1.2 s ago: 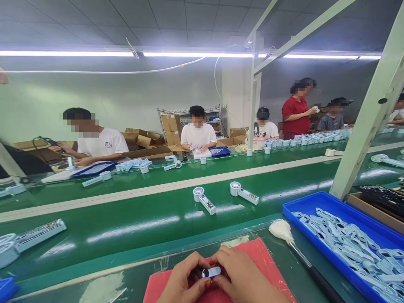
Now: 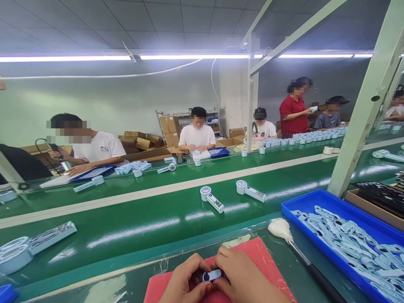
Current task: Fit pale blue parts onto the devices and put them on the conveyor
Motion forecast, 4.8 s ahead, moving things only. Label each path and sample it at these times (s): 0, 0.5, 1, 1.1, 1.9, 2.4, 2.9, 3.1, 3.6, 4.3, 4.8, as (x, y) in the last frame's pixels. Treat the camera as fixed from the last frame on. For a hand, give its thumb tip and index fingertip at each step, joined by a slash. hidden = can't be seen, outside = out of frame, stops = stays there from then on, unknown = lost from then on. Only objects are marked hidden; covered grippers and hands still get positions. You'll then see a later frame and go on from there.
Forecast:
left hand: (211, 283)/(209, 281) (211, 285)/(209, 282) (211, 286)/(209, 284) (211, 286)/(209, 284) (210, 286)/(208, 283) (210, 285)/(208, 283) (209, 287)/(209, 284) (210, 286)/(209, 284) (210, 286)/(209, 285) (210, 284)/(209, 281) (160, 238)/(164, 235)

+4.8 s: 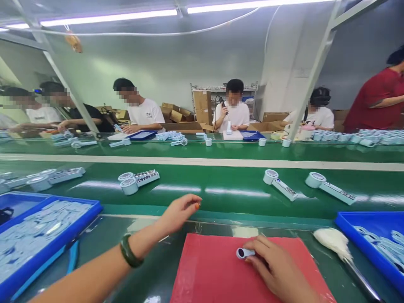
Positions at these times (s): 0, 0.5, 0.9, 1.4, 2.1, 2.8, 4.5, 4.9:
pale blue cover with black button: (246, 252) (238, 235) (248, 234) (246, 274) (247, 270) outside (257, 198) (257, 198)
pale blue handheld fan body: (140, 181) (146, 178) (211, 231) (236, 282) (236, 270) outside (253, 193) (253, 193)
pale blue handheld fan body: (134, 175) (134, 175) (134, 175) (134, 175) (134, 175) (134, 175) hidden (238, 277)
pale blue cover with black button: hidden hidden hidden hidden hidden hidden (294, 265) (274, 267)
left hand: (198, 203)/(200, 201) (145, 182)/(141, 180) (200, 236)/(200, 228) (232, 270)/(233, 258) (231, 261)/(232, 264) (233, 291)/(235, 280) unknown
right hand: (249, 255)/(241, 256) (247, 255)/(241, 253) (252, 245)/(246, 239) (239, 266)/(238, 262) (240, 264)/(237, 262) (243, 289)/(234, 268) (294, 261)/(286, 254) (278, 273)/(272, 268)

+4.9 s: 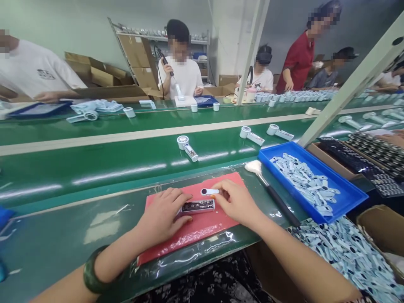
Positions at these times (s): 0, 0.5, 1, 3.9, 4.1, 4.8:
pale blue handheld fan body: (187, 208) (182, 208) (186, 209) (185, 149) stops
pale blue cover with black button: (210, 192) (193, 204) (192, 208) (188, 152) stops
pale blue cover with black button: hidden hidden hidden (227, 171) (223, 187) (189, 206)
right hand: (215, 196)/(212, 195) (197, 205)/(195, 204) (196, 209)/(193, 205) (233, 174)/(232, 174) (227, 191)/(223, 189) (197, 208)/(194, 207)

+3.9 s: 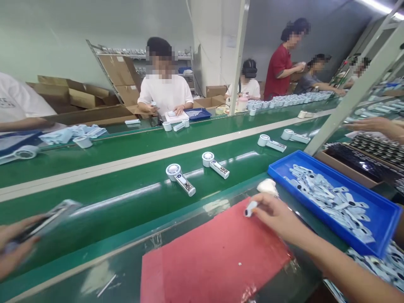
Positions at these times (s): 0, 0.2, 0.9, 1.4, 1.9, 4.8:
pale blue handheld fan body: hidden hidden (204, 294) (217, 298) outside (198, 183)
pale blue cover with black button: (251, 209) (252, 235) (219, 286) (227, 285) outside (201, 186)
pale blue handheld fan body: hidden hidden outside outside outside (179, 257)
right hand: (254, 207)/(251, 205) (250, 229)/(244, 226) (219, 269)/(215, 266) (215, 277)/(207, 250) (219, 298)/(206, 273) (243, 230)/(242, 227)

